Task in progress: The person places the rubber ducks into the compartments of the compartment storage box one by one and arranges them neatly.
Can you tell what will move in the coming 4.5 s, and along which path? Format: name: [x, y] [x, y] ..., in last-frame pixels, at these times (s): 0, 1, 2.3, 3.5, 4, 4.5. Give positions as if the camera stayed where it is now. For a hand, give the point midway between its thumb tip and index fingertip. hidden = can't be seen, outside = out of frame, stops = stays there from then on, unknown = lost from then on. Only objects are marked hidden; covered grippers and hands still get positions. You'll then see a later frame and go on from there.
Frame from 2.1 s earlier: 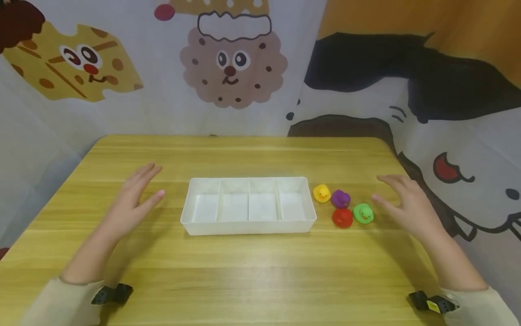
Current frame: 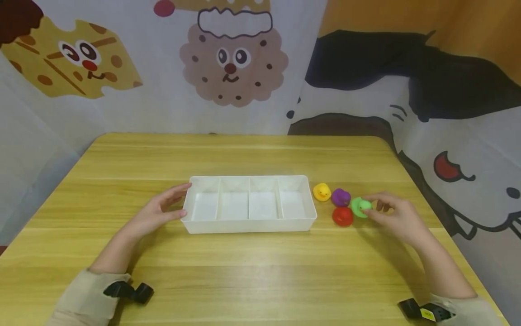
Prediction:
green rubber duck: [361, 207] [333, 193] [258, 189] [209, 191] [205, 194] [205, 199]
right hand: [365, 207] [338, 193] [258, 189] [205, 190] [202, 193] [201, 197]

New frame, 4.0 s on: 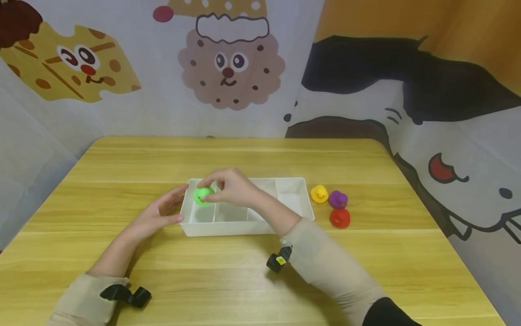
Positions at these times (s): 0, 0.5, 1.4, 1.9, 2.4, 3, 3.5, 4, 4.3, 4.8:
green rubber duck: [204, 197] [203, 201] [203, 206] stops
right hand: [200, 196] [199, 199] [198, 205] [199, 207] [198, 207] [203, 196] [216, 189] [235, 191] [251, 193] [288, 199]

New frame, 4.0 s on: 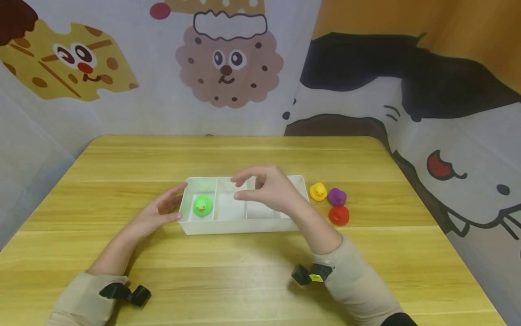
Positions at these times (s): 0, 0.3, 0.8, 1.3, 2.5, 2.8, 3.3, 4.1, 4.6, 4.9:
red rubber duck: [339, 216] [339, 216] [339, 216] [339, 216] [339, 216] [339, 215] [339, 216] [339, 213] [333, 207] [322, 202]
right hand: [234, 189] [250, 191] [287, 197] [320, 201] [348, 212] [345, 213] [343, 214] [344, 211] [338, 205] [328, 200]

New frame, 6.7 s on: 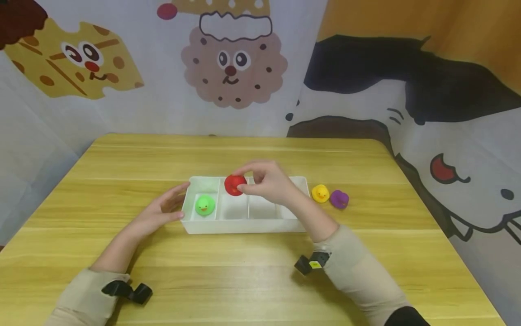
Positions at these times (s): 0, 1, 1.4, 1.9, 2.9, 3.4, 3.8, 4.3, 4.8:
red rubber duck: [235, 185] [234, 196] [234, 200] [235, 204] stops
right hand: [236, 181] [233, 194] [232, 198] [232, 202] [235, 195] [250, 188] [266, 187] [294, 189] [320, 192]

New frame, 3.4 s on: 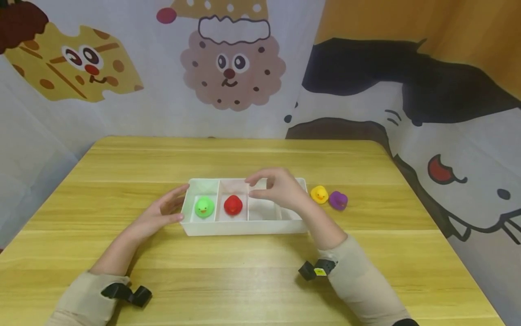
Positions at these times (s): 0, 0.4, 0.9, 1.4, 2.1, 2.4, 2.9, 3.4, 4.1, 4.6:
right hand: [249, 189] [265, 188] [293, 190] [318, 193] [342, 194] [344, 194] [344, 197] [344, 199] [347, 196] [348, 193]

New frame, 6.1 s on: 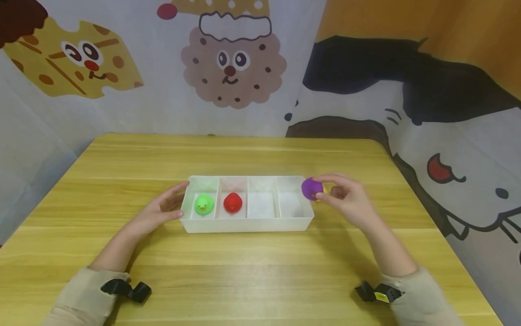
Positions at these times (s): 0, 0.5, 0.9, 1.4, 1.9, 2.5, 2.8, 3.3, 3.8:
purple rubber duck: [312, 188] [293, 189] [283, 189] [272, 191] [267, 192] [264, 196] [263, 197] [262, 200] [262, 203]
right hand: [317, 189] [297, 190] [285, 190] [274, 190] [269, 192] [265, 196] [263, 197] [262, 200] [262, 203]

